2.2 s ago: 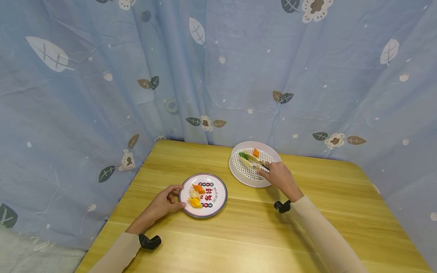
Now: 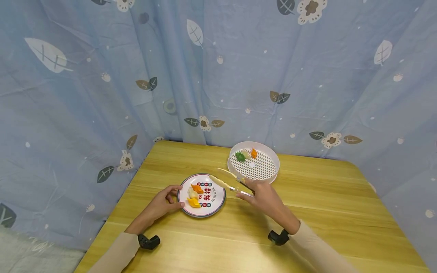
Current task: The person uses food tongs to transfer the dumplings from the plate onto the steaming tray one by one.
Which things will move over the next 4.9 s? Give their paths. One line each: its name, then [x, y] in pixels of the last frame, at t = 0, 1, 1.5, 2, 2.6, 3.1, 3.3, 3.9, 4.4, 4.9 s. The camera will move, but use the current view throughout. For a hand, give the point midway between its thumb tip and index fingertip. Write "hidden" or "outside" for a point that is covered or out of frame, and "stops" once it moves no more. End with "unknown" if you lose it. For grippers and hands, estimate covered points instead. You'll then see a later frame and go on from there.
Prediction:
cream food tongs: [234, 184] [223, 196] [220, 195] [218, 196] [220, 195] [224, 191] [226, 189] [232, 184] [241, 178] [252, 173]
orange dumpling: [197, 189] [197, 189] [197, 189] [197, 188] [200, 185] [205, 180] [206, 179] [213, 172] [223, 166] [234, 160]
right hand: [239, 194] [226, 202] [221, 199] [219, 200] [222, 199] [227, 196] [228, 195] [235, 189] [243, 183] [253, 178]

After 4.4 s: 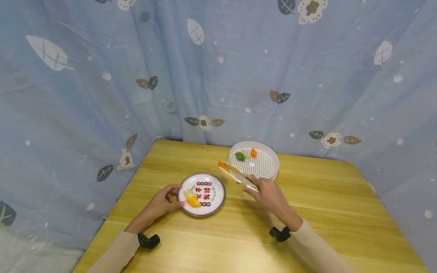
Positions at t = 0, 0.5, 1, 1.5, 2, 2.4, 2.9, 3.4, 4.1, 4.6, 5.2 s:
cream food tongs: [241, 177] [252, 172] [255, 171] [256, 171] [256, 171] [255, 171] [254, 167] [245, 174] [230, 192] [224, 204] [222, 207]
orange dumpling: [223, 165] [234, 159] [239, 159] [240, 160] [240, 161] stops
right hand: [243, 183] [252, 178] [256, 175] [257, 176] [258, 180] [258, 180] [255, 171] [247, 178] [231, 197] [226, 207] [225, 211]

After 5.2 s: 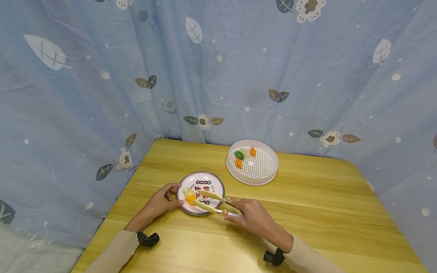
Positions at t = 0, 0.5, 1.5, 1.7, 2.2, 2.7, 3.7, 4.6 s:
cream food tongs: [221, 206] [218, 208] [219, 205] [222, 203] [226, 198] [230, 193] [250, 179] [262, 171]
yellow dumpling: [191, 199] [193, 200] [194, 196] [197, 194] [200, 187] [206, 181] [230, 165] [247, 159]
right hand: [224, 210] [220, 211] [222, 208] [224, 206] [227, 202] [233, 198] [253, 184] [266, 176]

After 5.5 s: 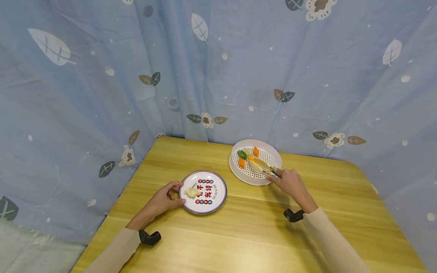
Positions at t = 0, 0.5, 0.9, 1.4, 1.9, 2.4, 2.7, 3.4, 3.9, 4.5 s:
cream food tongs: [265, 169] [265, 166] [259, 169] [248, 176] [239, 184] [230, 193] [226, 197] [219, 201] stops
right hand: [270, 178] [269, 171] [262, 174] [250, 182] [241, 191] [233, 199] [229, 201] [220, 202] stops

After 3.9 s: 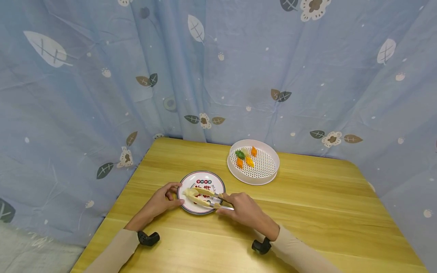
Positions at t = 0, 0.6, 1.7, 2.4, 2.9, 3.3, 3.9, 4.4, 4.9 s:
cream food tongs: [216, 200] [217, 200] [232, 186] [250, 176] [260, 171] [266, 168] [271, 167] stops
white dumpling: [190, 193] [193, 191] [211, 174] [231, 162] [242, 156] [250, 154] [258, 156] stops
right hand: [216, 203] [218, 203] [237, 195] [253, 182] [263, 177] [270, 175] [276, 174] [276, 178] [275, 178]

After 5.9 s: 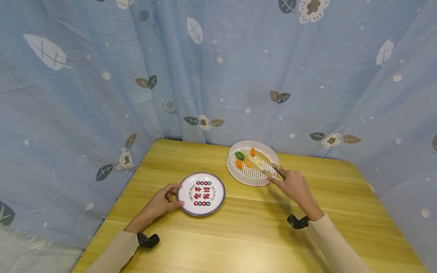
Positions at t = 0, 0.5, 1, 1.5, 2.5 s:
cream food tongs: [265, 166] [254, 173] [243, 186] [234, 196] [230, 199]
right hand: [271, 174] [258, 180] [247, 192] [240, 204] [239, 207]

